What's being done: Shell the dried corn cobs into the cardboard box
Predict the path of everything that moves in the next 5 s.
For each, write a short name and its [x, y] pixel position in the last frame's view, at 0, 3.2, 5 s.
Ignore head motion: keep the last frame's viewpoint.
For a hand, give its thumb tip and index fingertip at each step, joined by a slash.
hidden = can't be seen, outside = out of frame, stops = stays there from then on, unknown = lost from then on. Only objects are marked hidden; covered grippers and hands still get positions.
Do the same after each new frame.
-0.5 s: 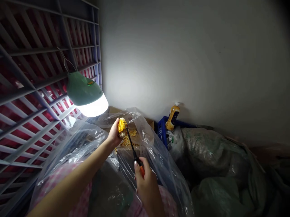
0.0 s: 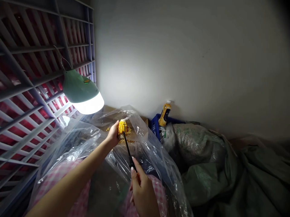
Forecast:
dried yellow corn cob: [122, 128] [124, 130] [126, 134]
orange-handled screwdriver: [130, 158] [127, 164] hidden
left hand: [120, 121]/[125, 123] [120, 125]/[125, 127] [127, 125]/[127, 130]

